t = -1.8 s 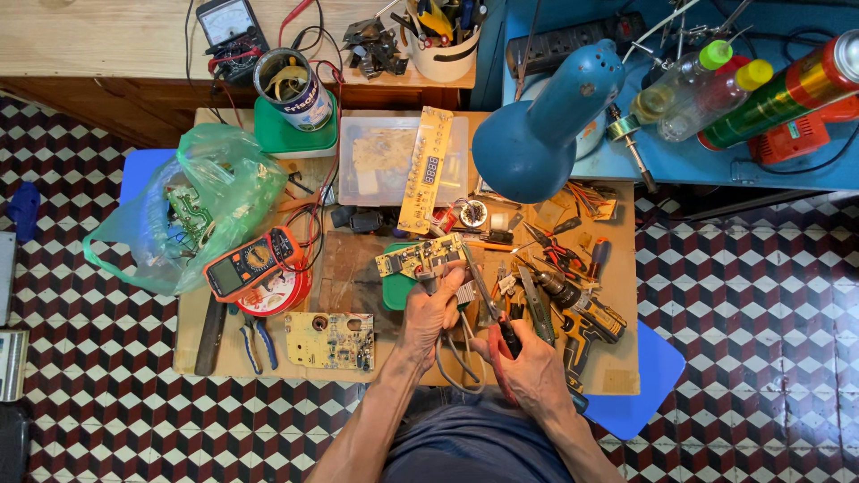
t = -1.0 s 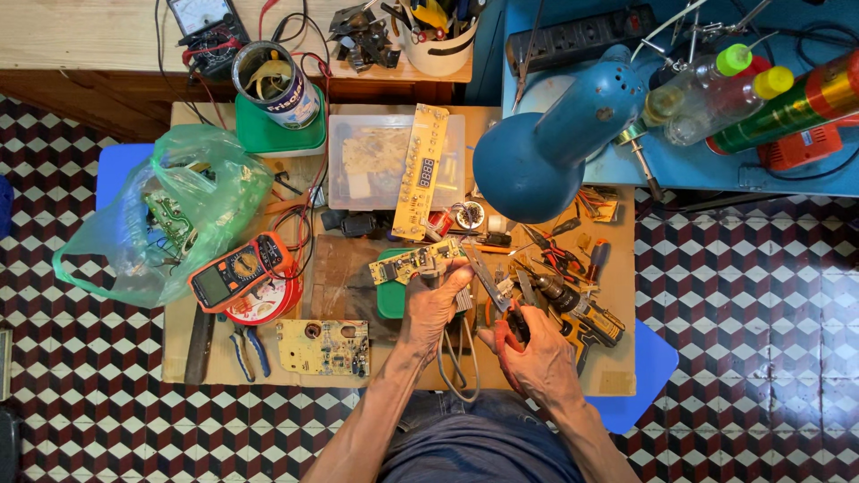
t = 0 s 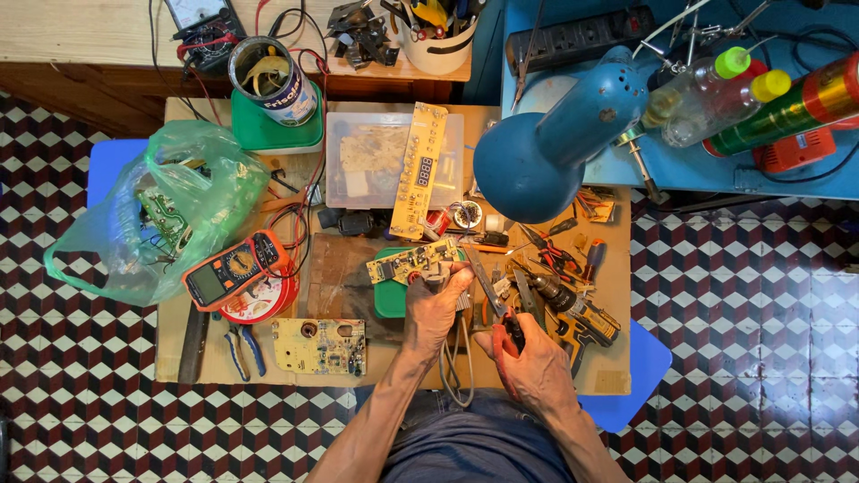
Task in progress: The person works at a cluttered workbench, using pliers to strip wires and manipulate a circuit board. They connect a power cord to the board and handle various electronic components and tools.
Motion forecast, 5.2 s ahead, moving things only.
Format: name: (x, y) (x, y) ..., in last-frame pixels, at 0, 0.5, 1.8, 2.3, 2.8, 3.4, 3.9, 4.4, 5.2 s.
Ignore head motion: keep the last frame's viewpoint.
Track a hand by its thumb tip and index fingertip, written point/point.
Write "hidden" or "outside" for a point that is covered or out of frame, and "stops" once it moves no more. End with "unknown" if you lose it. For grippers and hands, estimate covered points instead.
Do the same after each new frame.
red-handled scissors: (506, 319) (507, 329) (546, 376) (520, 312) stops
circuit board with heatsink and red coil: (423, 263) (422, 268) (424, 278) (424, 278) (424, 278) (424, 278) (424, 278) (427, 276) (450, 280)
grey power cord with plug: (459, 365) (453, 375) (454, 386) (463, 394) (453, 390) (424, 381) (381, 366) (303, 393) (356, 342)
left hand: (468, 274)/(467, 268) (464, 285)/(466, 281) (483, 345)/(493, 348) (455, 334)/(469, 336) (468, 344)/(473, 348) (451, 376)/(458, 374) (392, 362)/(395, 365) (271, 291)/(287, 291) (394, 285)/(392, 283)
right hand: (482, 340)/(509, 332) (483, 353)/(509, 344) (539, 363)/(539, 364) (503, 345)/(524, 345) (488, 338)/(468, 331) (474, 356)/(465, 358) (469, 357)/(462, 358) (433, 309)/(479, 282) (454, 316)/(493, 277)

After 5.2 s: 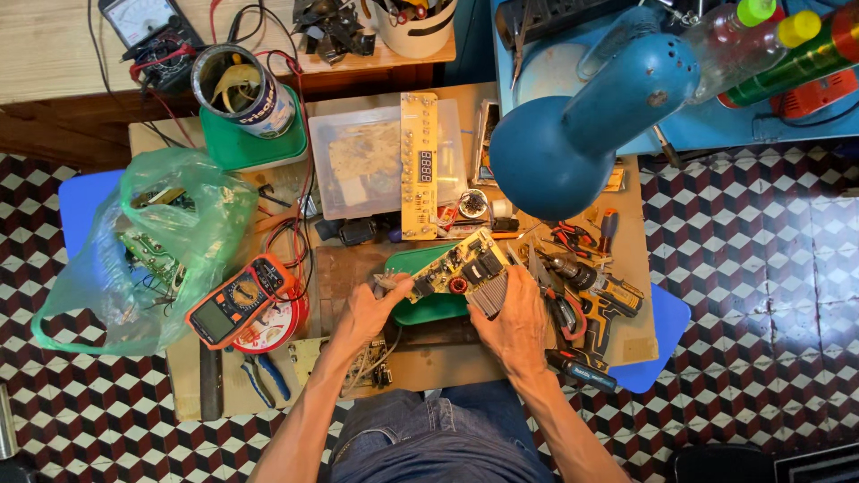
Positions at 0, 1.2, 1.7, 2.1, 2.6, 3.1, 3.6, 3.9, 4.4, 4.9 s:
circuit board with heatsink and red coil: (464, 274) (460, 272) (456, 274) (456, 274) (454, 276) (454, 277) (453, 277) (452, 278) (450, 281) (446, 283)
grey power cord with plug: (374, 352) (374, 351) (373, 355) (372, 355) (371, 355) (370, 356) (372, 360) (373, 361) (372, 357) (367, 372)
left hand: (405, 287)/(400, 283) (402, 293)/(398, 287) (399, 295)/(396, 288) (399, 296)/(396, 289) (397, 297)/(394, 290) (396, 297)/(394, 289) (396, 297)/(394, 290) (396, 297)/(394, 291) (392, 295)/(391, 289) (381, 290)/(387, 286)
right hand: (473, 310)/(511, 265) (470, 308)/(506, 256) (469, 312)/(504, 259) (467, 312)/(503, 261) (465, 315)/(500, 262) (465, 314)/(500, 261) (465, 316)/(499, 262) (464, 316)/(498, 264) (457, 318)/(494, 270) (456, 320)/(492, 272)

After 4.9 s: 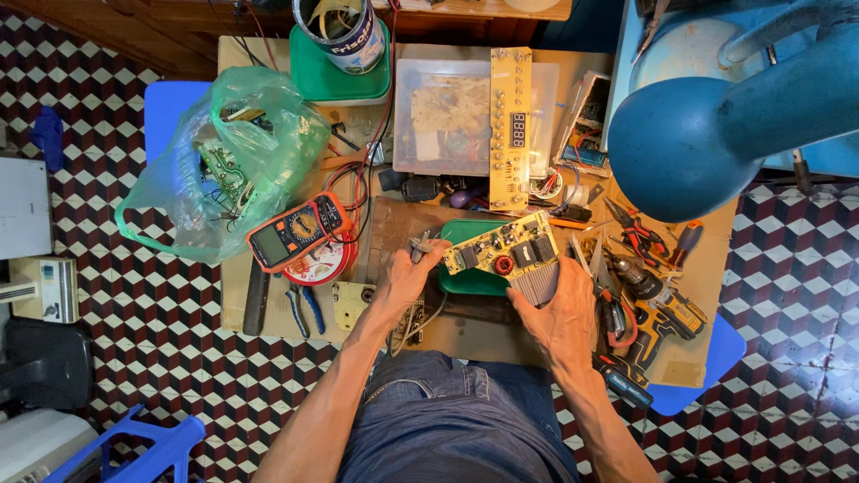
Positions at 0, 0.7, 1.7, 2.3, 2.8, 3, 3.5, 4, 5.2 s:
circuit board with heatsink and red coil: (509, 255) (507, 254) (507, 254) (508, 255) (506, 256) (507, 256) (503, 254) (504, 248) (465, 246)
grey power cord with plug: (411, 326) (411, 328) (412, 329) (411, 328) (412, 330) (412, 330) (413, 331) (424, 327) (414, 298)
long yellow board with digit display: (510, 130) (510, 130) (510, 130) (510, 130) (510, 130) (510, 130) (510, 130) (510, 130) (543, 158)
left hand: (439, 249)/(443, 246) (443, 259)/(446, 247) (442, 258)/(444, 247) (444, 258)/(444, 246) (442, 260)/(443, 248) (441, 260)/(442, 250) (440, 257)/(439, 247) (444, 239)/(436, 246) (474, 187)/(459, 189)
right hand: (511, 294)/(560, 253) (509, 294)/(557, 257) (507, 295)/(559, 256) (506, 295)/(559, 255) (505, 294)/(558, 256) (505, 295)/(557, 255) (503, 295)/(555, 254) (499, 287)/(551, 258) (534, 266)/(509, 270)

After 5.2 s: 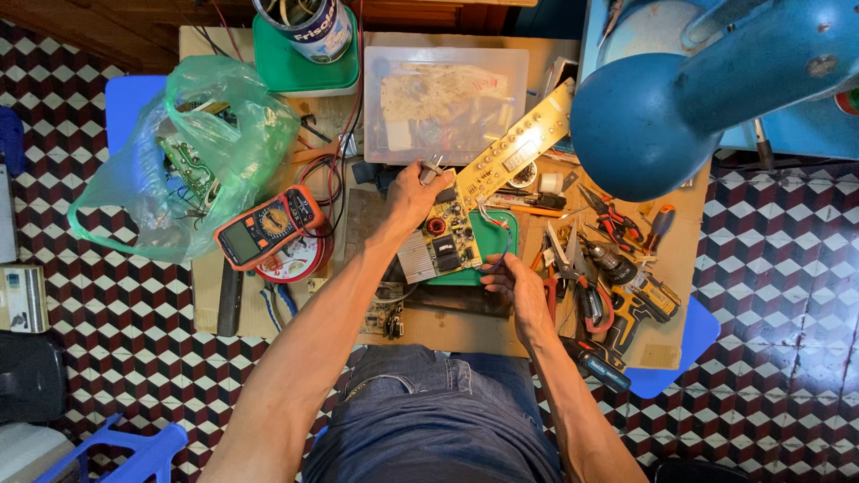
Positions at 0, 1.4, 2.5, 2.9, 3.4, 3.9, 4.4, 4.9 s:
circuit board with heatsink and red coil: (443, 237) (448, 234) (471, 234) (470, 233) (471, 222) stops
grey power cord with plug: (392, 293) (324, 251) stops
long yellow board with digit display: (517, 145) (589, 213) (641, 256) (614, 237) stops
left hand: (450, 177)/(436, 179) (430, 287)/(409, 231) (464, 293)/(428, 231) (473, 291)/(430, 233) (477, 281)/(435, 224) (474, 277)/(440, 218) stops
right hand: (513, 255)/(488, 261) (608, 218)/(603, 214) (659, 259)/(642, 249) (627, 241)/(611, 236) (624, 243)/(606, 238) stops

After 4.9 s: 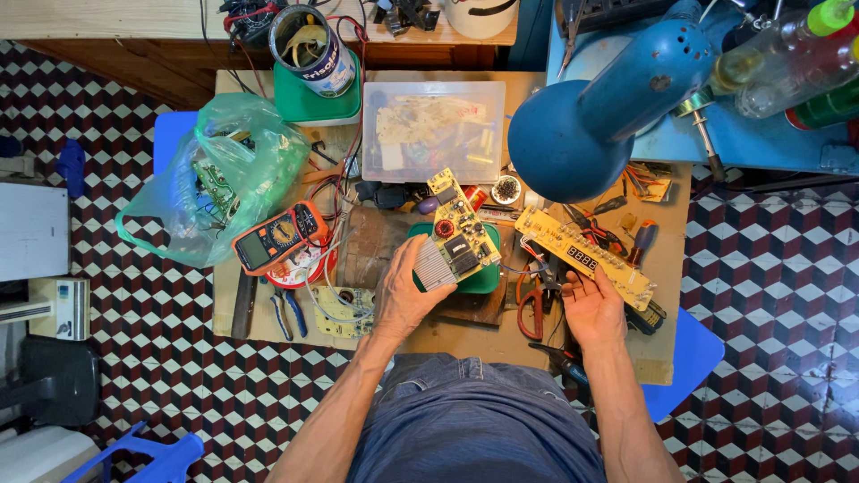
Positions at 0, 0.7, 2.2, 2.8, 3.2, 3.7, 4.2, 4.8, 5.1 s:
circuit board with heatsink and red coil: (454, 235) (465, 204) (478, 155) (479, 148) (479, 162) (462, 190) (457, 194) (434, 200) (433, 210)
long yellow board with digit display: (585, 256) (594, 247) (601, 224) (594, 220) (590, 226) (574, 239) (562, 243) (495, 244) (478, 250)
left hand: (452, 288)/(422, 234) (463, 255)/(434, 202) (451, 184)/(425, 138) (438, 156)/(441, 158) (421, 160)/(436, 166) (399, 187)/(411, 186) (395, 189)/(412, 189) (375, 196)/(390, 199) (375, 192)/(391, 199)
right hand: (601, 268)/(590, 261) (609, 261)/(599, 253) (611, 240)/(600, 234) (612, 240)/(599, 233) (617, 247)/(606, 239) (600, 261)/(590, 253) (589, 263)/(580, 256) (520, 262)/(511, 260) (484, 286)/(485, 306)

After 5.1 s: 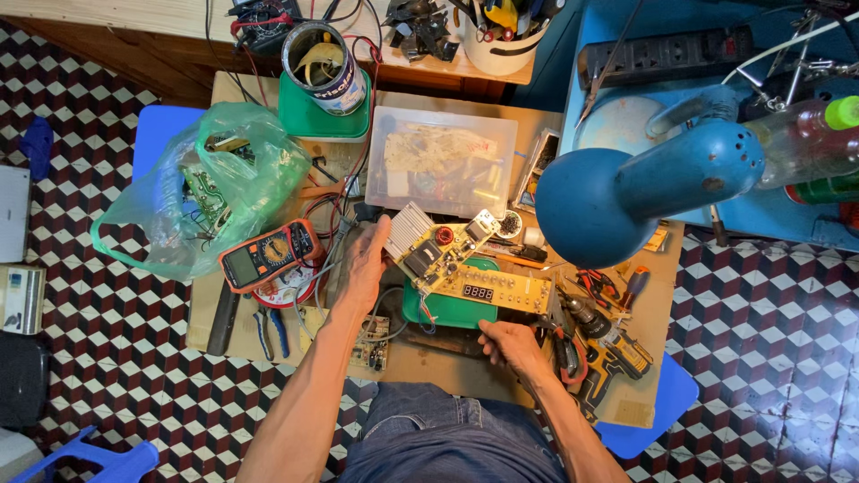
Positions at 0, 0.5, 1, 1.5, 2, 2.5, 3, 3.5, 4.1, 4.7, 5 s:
circuit board with heatsink and red coil: (440, 247) (458, 264) stops
left hand: (382, 225)/(397, 231) (411, 226)/(416, 234) (415, 221)/(417, 232) (410, 220)/(421, 218) (415, 223)/(419, 216) (422, 231)/(420, 216) (419, 232)/(415, 216) (419, 232)/(416, 216) (418, 230)/(415, 214) (417, 227)/(416, 212) (423, 244)/(420, 227)
right hand: (484, 323)/(483, 344) (533, 274)/(521, 273) (524, 271)/(516, 273) (526, 273)/(519, 275) (525, 275)/(517, 278) (523, 274)/(517, 278) (528, 275)/(514, 277) (527, 276)/(513, 276) (528, 280)/(511, 274) (517, 280)/(510, 274) (519, 282)/(512, 275)

